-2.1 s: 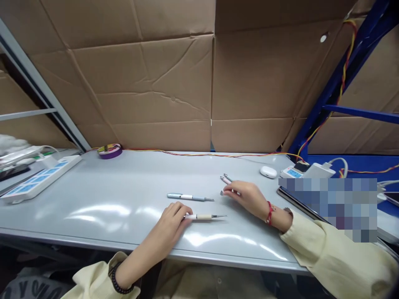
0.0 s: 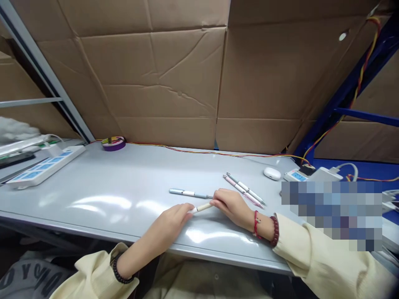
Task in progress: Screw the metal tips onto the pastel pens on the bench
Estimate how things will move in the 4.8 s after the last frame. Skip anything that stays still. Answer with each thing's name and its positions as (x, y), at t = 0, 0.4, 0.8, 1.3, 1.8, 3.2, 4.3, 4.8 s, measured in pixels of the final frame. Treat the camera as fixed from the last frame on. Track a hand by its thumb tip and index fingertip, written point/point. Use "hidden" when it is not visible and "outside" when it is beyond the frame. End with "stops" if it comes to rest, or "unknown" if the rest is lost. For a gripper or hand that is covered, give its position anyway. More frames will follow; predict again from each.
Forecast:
cream pen: (198, 209) (199, 209) (199, 210) (199, 211) (198, 212) (198, 217) (239, 183) (229, 181)
metal pen tip: (215, 203) (215, 204) (215, 205) hidden hidden (208, 198) (236, 154) hidden
left hand: (190, 213)/(195, 214) (190, 213)/(195, 215) (190, 216)/(196, 216) (192, 217)/(196, 215) (191, 219)/(194, 215) (195, 251)/(187, 257) (190, 230)/(199, 226) (191, 226)/(196, 227)
right hand: (212, 200)/(217, 208) (211, 205)/(214, 209) (215, 206)/(216, 212) (211, 201)/(221, 216) (210, 203)/(222, 216) (197, 213)/(196, 220) (234, 176)/(237, 187) (229, 185)/(232, 185)

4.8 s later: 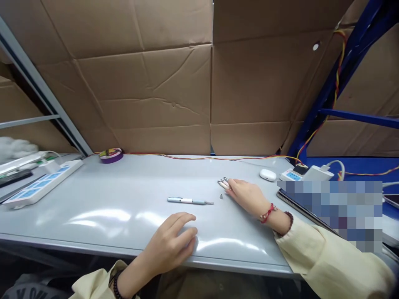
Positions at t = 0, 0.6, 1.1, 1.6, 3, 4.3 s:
light blue pen: (189, 200) (191, 202) (191, 203) (192, 205) (192, 208) (202, 210)
metal pen tip: (221, 196) (223, 192) (224, 189) (214, 195) (208, 202) (214, 190)
left hand: (190, 235)/(195, 235) (185, 211)/(189, 199) (182, 208)/(189, 208) (183, 209)/(190, 210) (187, 212)/(190, 212) (197, 251)/(199, 232)
right hand: (226, 189)/(229, 190) (220, 198)/(219, 204) (225, 186)/(220, 187) (218, 196)/(213, 194) (208, 203)/(207, 203) (207, 197)/(206, 206)

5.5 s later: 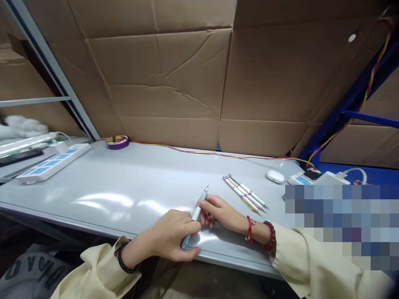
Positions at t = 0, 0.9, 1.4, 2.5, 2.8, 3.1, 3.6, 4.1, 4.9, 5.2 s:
cream pen: (242, 196) (235, 186) (213, 185) (212, 211) (204, 213) (201, 211) (198, 208) (196, 205) stops
light blue pen: (196, 216) (232, 189) hidden (219, 182) stops
pink pen: (245, 194) (237, 185) (213, 184) (216, 179) stops
pale gray-green pen: (248, 191) (237, 182) (213, 181) (214, 175) stops
left hand: (195, 249)/(188, 240) (198, 243)/(204, 228) (198, 239)/(202, 230) (191, 225)/(197, 211) (193, 216)/(201, 212) (194, 214)/(197, 213) (190, 208)/(191, 214) (188, 206)/(190, 211) (189, 203)/(193, 207) (188, 203)/(192, 207)
right hand: (197, 200)/(203, 214) (232, 195)/(242, 187) (222, 186)/(217, 180) (215, 215)/(207, 214) (214, 201)/(222, 217) (210, 198)/(226, 213) (211, 200)/(217, 211) (210, 200)/(213, 206) (212, 202)/(209, 201) (214, 199)/(212, 202)

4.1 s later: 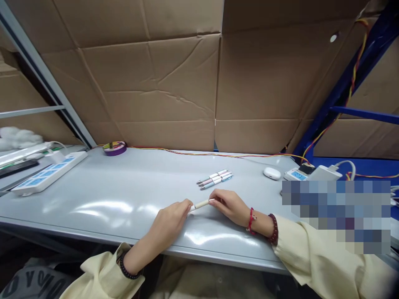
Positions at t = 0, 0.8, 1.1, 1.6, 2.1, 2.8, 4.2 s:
cream pen: (196, 206) (194, 204) (194, 204) (193, 203) (189, 205) (184, 201) (184, 201)
light blue pen: (217, 182) (217, 182) (217, 182) (217, 182) (212, 184) (234, 170) (193, 210)
metal pen tip: hidden (210, 200) (212, 199) (216, 194) (220, 190) stops
left hand: (188, 207)/(190, 213) (188, 205)/(193, 208) (188, 205)/(192, 208) (189, 205)/(193, 206) (185, 205)/(190, 203) (192, 219)/(197, 215) (194, 211)/(190, 215)
right hand: (209, 200)/(212, 206) (211, 202)/(208, 201) (212, 199)/(211, 202) (219, 186)/(226, 195) (222, 178)/(221, 182) (229, 179)/(228, 175) (215, 198)/(224, 210)

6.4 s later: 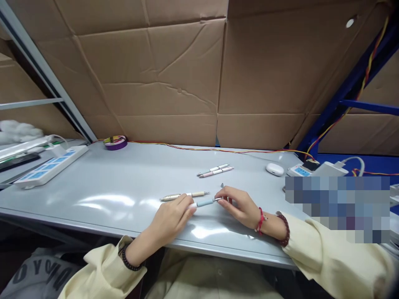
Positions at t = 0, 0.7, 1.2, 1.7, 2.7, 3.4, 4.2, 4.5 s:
light blue pen: (196, 205) (205, 206) (207, 207) (202, 202) (195, 207) (192, 198) (177, 199) (177, 199)
pink pen: (216, 173) (216, 173) (216, 173) (216, 173) (216, 173) (214, 171) (174, 222) (200, 210)
metal pen tip: (218, 199) (213, 203) (213, 205) (228, 177) (227, 183) stops
metal pen tip: hidden hidden hidden hidden hidden hidden (155, 241) (224, 210)
left hand: (193, 205)/(190, 212) (196, 214)/(206, 207) (192, 214)/(207, 208) (192, 211)/(202, 204) (195, 211)/(199, 202) (190, 199)/(192, 199) (190, 216)/(195, 213) (199, 215)/(200, 214)
right hand: (220, 201)/(216, 202) (216, 206)/(211, 204) (216, 206)/(210, 205) (229, 177)/(229, 182) (228, 176)/(235, 181) (228, 169)/(225, 170) (208, 215)/(200, 210) (225, 215)/(227, 223)

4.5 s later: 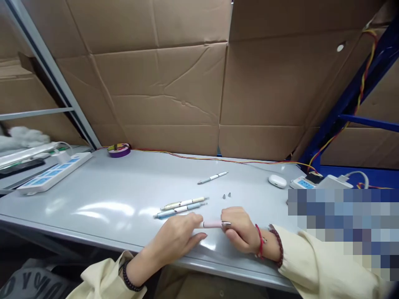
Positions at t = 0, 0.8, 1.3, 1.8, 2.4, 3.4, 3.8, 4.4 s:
pink pen: (203, 224) (200, 221) (201, 219) (199, 224) (205, 220) (206, 216) (202, 207) (191, 214)
metal pen tip: (226, 223) (219, 216) (215, 215) (216, 221) (216, 219) (218, 212) (223, 200) hidden
left hand: (201, 228)/(201, 227) (203, 223)/(196, 222) (198, 215)/(192, 226) (204, 228)/(193, 227) (203, 221)/(201, 223) (197, 220)/(210, 212) (189, 215)/(206, 205) (195, 213)/(195, 215)
right hand: (228, 229)/(230, 238) (224, 210)/(222, 214) (217, 216)/(215, 216) (218, 222)/(217, 226) (215, 223)/(214, 219) (217, 215)/(214, 214) (226, 197)/(225, 204) (229, 189)/(237, 197)

